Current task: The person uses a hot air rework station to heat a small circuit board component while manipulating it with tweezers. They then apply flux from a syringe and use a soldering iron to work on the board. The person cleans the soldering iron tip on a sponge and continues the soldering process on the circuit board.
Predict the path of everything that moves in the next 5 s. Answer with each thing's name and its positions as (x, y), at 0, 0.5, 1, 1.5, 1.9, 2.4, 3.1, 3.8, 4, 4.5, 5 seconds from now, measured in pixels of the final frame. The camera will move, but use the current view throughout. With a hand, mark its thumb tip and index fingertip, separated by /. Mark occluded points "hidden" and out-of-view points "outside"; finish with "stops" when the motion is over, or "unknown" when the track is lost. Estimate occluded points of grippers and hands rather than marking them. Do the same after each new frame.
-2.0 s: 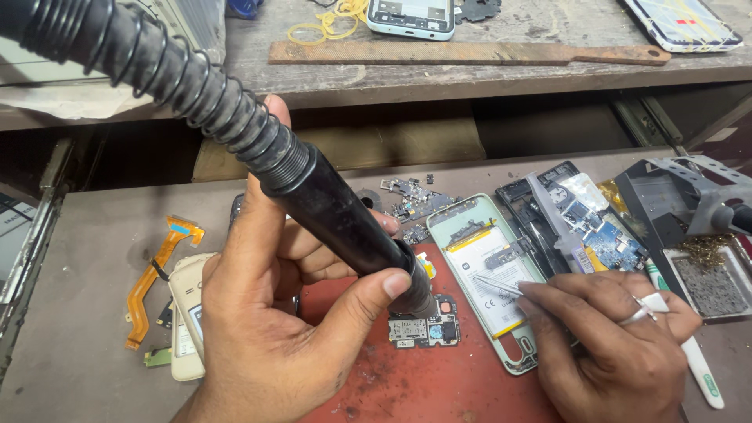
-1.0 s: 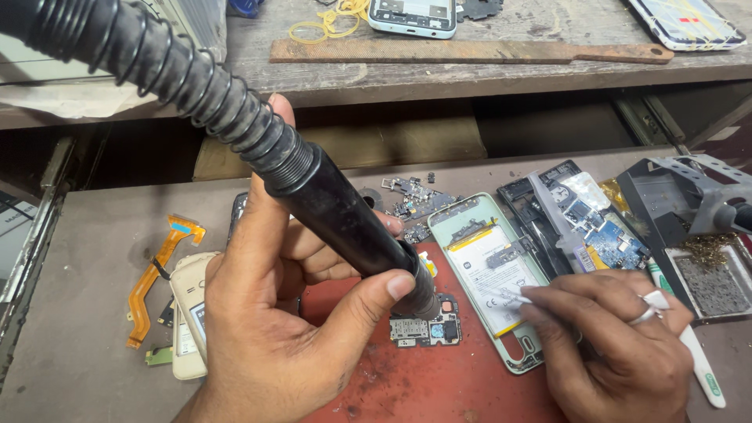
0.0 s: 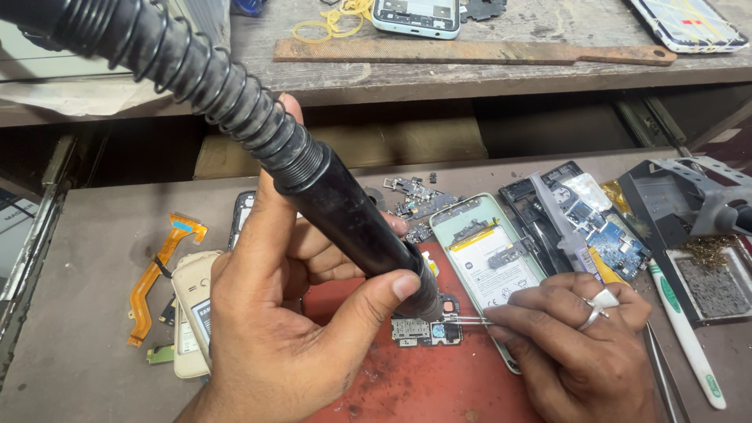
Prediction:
black hot air gun handpiece: (353, 221) (353, 224) (353, 225) (354, 224) (354, 222) (352, 221) (345, 219) (336, 211) (339, 215) (345, 217) (345, 221)
curved metal tweezers: (493, 322) (493, 323) (494, 324) (495, 323) (527, 303) (540, 305) (553, 307) (524, 322) (519, 322) (520, 354) (513, 358)
left hand: (405, 271)/(280, 117) (401, 275)/(281, 125) (402, 276)/(284, 123) (409, 275)/(291, 111) (406, 274)/(290, 113) (402, 274)/(282, 117) (397, 266)/(268, 114) (393, 262)/(256, 103) (397, 261)/(261, 105) (401, 267)/(268, 106) (399, 271)/(274, 116)
right hand: (497, 333)/(498, 315) (495, 335)/(497, 314) (496, 336)/(496, 318) (499, 334)/(497, 318) (529, 311)/(533, 294) (541, 318)/(547, 298) (549, 312)/(557, 294) (517, 332)/(527, 314) (514, 333)/(521, 316) (507, 345)/(513, 328) (491, 350)/(500, 335)

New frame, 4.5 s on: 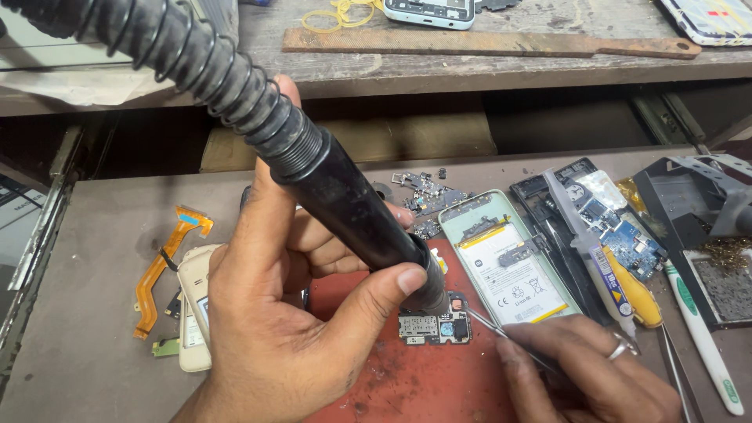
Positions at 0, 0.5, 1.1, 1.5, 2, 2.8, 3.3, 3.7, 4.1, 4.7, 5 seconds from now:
curved metal tweezers: (526, 351) (519, 356) (521, 354) (523, 352) (541, 351) (571, 372) (533, 356) (526, 363) (531, 361) (548, 354) (550, 369)
left hand: (409, 263)/(274, 97) (407, 267)/(280, 106) (407, 268)/(279, 108) (405, 265)/(273, 106) (401, 264)/(271, 109) (403, 267)/(277, 112) (404, 269)/(272, 112) (402, 272)/(278, 112) (403, 268)/(279, 108) (401, 270)/(277, 109) (399, 272)/(274, 112)
right hand: (513, 342)/(519, 325) (497, 348)/(506, 333) (498, 345)/(504, 333) (503, 345)/(508, 325) (529, 356)/(537, 327) (549, 365)/(557, 347) (512, 354)/(519, 327) (503, 355)/(512, 335) (515, 363)/(518, 340) (513, 350)/(517, 331) (516, 350)/(518, 335)

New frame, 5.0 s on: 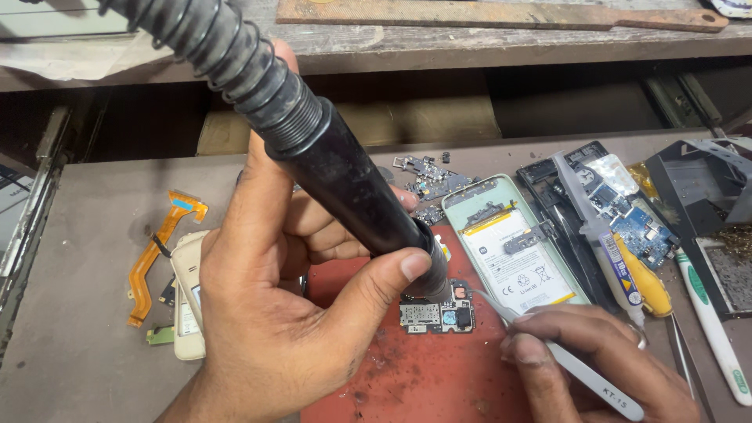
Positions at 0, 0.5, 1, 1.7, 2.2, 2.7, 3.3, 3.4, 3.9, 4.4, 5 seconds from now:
curved metal tweezers: (558, 354) (520, 344) (493, 340) (489, 337) (489, 337) (489, 339) (487, 339) (487, 338) (488, 339) (488, 339) (518, 345)
right hand: (523, 335)/(525, 319) (519, 354)/(522, 326) (504, 364)/(508, 345) (502, 362)/(509, 346) (503, 360)/(508, 346) (501, 362)/(507, 348) (498, 359)/(506, 343) (499, 359)/(506, 342) (499, 358)/(508, 342) (499, 360)/(509, 340) (516, 358)/(525, 348)

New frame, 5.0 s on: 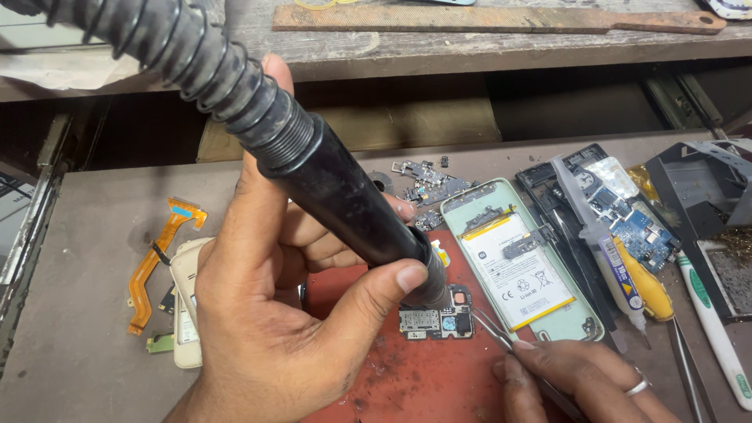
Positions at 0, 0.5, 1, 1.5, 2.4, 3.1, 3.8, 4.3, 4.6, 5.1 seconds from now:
curved metal tweezers: (517, 352) (498, 346) (518, 355) stops
right hand: (515, 365)/(524, 356) (508, 368)/(513, 354) (513, 363)/(518, 335) (511, 353)/(511, 336) (499, 366)/(497, 344) (499, 365)/(495, 344) (498, 363)/(498, 342) (499, 365)/(497, 344) (505, 362)/(505, 345) (507, 359)/(509, 343)

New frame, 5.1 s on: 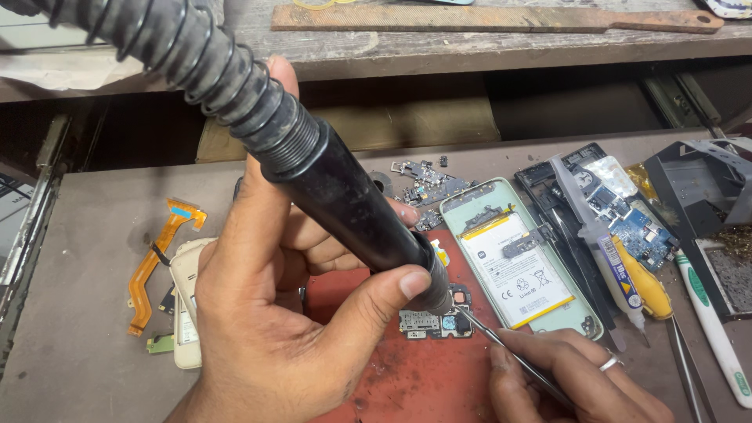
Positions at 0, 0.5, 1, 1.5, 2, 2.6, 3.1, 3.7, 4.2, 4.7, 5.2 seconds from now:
black hot air gun handpiece: (350, 208) (352, 205) (347, 203) (351, 204) (346, 203) (304, 224) hidden hidden hidden hidden hidden
curved metal tweezers: (517, 358) (549, 352) (608, 348) (609, 348) (600, 346) (670, 296) (666, 358) hidden hidden hidden hidden
left hand: (415, 272)/(270, 88) (419, 270)/(273, 84) (414, 264)/(264, 77) (415, 270)/(265, 75) (413, 264)/(261, 76) (410, 274)/(186, 41) unknown
right hand: (506, 359)/(508, 343) (543, 344)/(554, 317) (587, 343)/(593, 318) (604, 343)/(591, 318) (588, 348)/(581, 319) (664, 350)/(699, 262) (595, 349)/(553, 336) unknown

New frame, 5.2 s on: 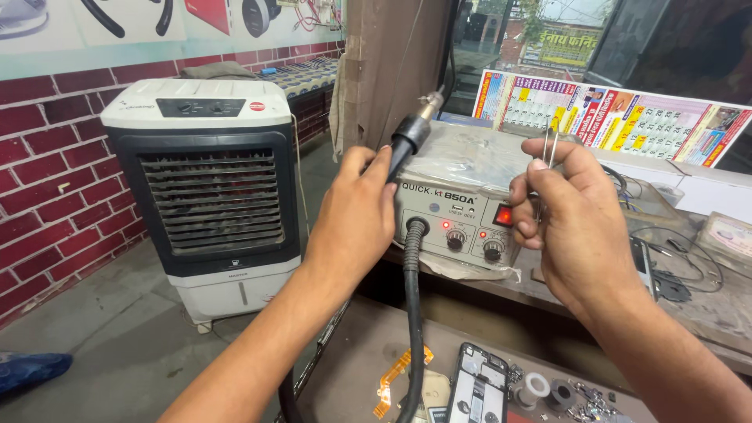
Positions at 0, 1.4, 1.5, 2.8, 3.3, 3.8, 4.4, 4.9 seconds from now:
black hot air gun handpiece: (396, 156) (386, 173) (386, 174) hidden hidden hidden hidden hidden
curved metal tweezers: (545, 170) (546, 205) (561, 213) outside outside outside outside outside
left hand: (391, 184)/(388, 150) (383, 211)/(371, 183) (383, 213)/(369, 183) outside outside outside outside outside
right hand: (536, 169)/(526, 149) (521, 211)/(529, 173) (526, 217)/(549, 167) outside outside outside outside outside

